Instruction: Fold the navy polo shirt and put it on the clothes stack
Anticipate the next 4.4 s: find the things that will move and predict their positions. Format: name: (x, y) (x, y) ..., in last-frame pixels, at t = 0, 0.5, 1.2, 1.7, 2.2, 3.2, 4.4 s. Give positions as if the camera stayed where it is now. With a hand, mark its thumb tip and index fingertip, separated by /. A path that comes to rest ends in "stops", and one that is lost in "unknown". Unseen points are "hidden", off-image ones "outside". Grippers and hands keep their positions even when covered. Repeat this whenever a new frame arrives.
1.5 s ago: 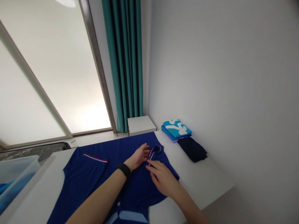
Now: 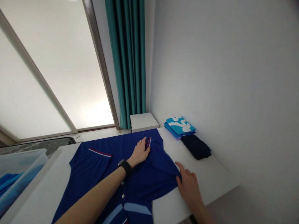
left hand: (149, 147)/(147, 138) (163, 195)/(161, 190) (160, 196)/(160, 197) (151, 200)/(153, 202) (147, 203)/(148, 207) (151, 191)/(153, 196) (150, 181)/(155, 180)
right hand: (180, 175)/(175, 164) (180, 174)/(174, 167) (181, 173)/(176, 165) (169, 196)/(162, 198) (172, 201)/(162, 197) (165, 191)/(162, 195) (173, 192)/(166, 191)

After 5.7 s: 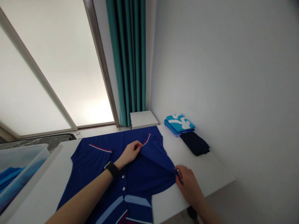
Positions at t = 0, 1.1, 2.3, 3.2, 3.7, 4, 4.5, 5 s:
left hand: (141, 147)/(143, 148) (137, 149)/(139, 149) (140, 153)/(144, 147) (148, 165)/(150, 152) (148, 165)/(150, 152) unknown
right hand: (180, 176)/(174, 172) (152, 135)/(153, 137) (152, 135)/(151, 135) (154, 135)/(152, 135) (159, 134)/(157, 135) (159, 134)/(157, 134) (153, 151)/(155, 142) (152, 151)/(155, 142)

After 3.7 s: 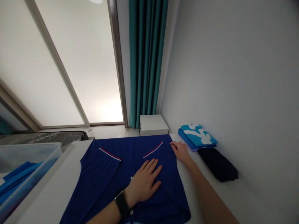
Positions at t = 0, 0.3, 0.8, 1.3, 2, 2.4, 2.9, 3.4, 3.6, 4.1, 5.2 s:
right hand: (173, 145)/(170, 145) (172, 145)/(170, 145) (166, 165)/(168, 154) (165, 166)/(168, 155) (169, 164)/(169, 154) (174, 161)/(174, 152) (175, 160)/(173, 151) (174, 164)/(173, 154) (175, 181)/(172, 165) (179, 204)/(175, 176) (178, 164)/(172, 155)

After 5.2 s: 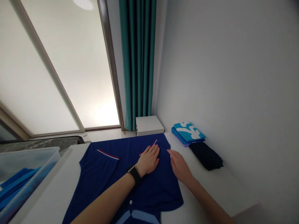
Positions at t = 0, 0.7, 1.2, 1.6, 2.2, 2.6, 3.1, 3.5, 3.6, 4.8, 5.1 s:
navy polo shirt: (131, 173) (132, 174) (131, 175) (132, 174) (130, 174) (130, 174) (128, 176) (127, 178) (127, 178) (129, 174) (128, 175)
left hand: (159, 159)/(160, 149) (154, 167)/(152, 154) (150, 172)/(148, 158) (147, 170)/(146, 155) (108, 175)/(112, 161) (112, 184)/(117, 171) (118, 218)/(116, 215) outside outside (110, 189)/(114, 183) (95, 203)/(96, 199)
right hand: (172, 158)/(165, 151) (154, 155)/(153, 146) (148, 152)/(149, 143) (146, 153)/(147, 143) (134, 168)/(135, 155) (134, 178)/(130, 167) (129, 218)/(123, 223) outside outside (146, 178)/(146, 180) (146, 178)/(145, 180)

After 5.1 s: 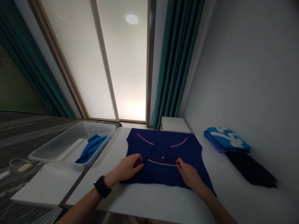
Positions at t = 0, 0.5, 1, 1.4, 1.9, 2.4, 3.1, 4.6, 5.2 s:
left hand: (143, 165)/(142, 164) (122, 179)/(127, 180) (128, 170)/(128, 173) (128, 167)/(129, 171) (129, 170)/(129, 172) (129, 165)/(127, 171) (131, 168)/(129, 170) (152, 169)/(154, 158) (151, 170)/(155, 158)
right hand: (178, 165)/(176, 167) (179, 164)/(178, 166) (176, 161)/(175, 162) (160, 172)/(156, 161) (173, 161)/(173, 154) (178, 161)/(172, 151) (171, 163)/(170, 153) (161, 175)/(157, 162) (192, 186)/(189, 174)

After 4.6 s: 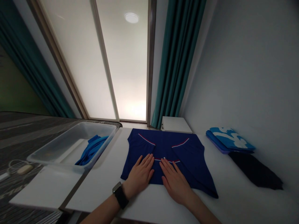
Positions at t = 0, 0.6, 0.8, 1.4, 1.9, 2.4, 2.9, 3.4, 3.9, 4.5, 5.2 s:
navy polo shirt: (164, 157) (164, 157) (165, 157) (165, 157) (164, 157) (165, 157) (165, 157) (161, 158) (160, 163) stops
left hand: (154, 170)/(156, 158) (153, 171)/(157, 159) (147, 170)/(150, 160) (130, 171)/(125, 175) (128, 171)/(123, 175) (138, 175)/(136, 179) (126, 176)/(131, 172) (113, 178)/(125, 176) (108, 187)/(121, 185) (139, 163)/(137, 152) (139, 168)/(141, 157)
right hand: (164, 177)/(159, 163) (195, 188)/(192, 175) (218, 198)/(209, 187) (209, 182)/(210, 188) (205, 178)/(212, 186) (198, 185)/(194, 183) (206, 186)/(199, 182) (202, 188)/(197, 188) (207, 199)/(200, 197) (183, 166)/(182, 157) (179, 169)/(179, 158)

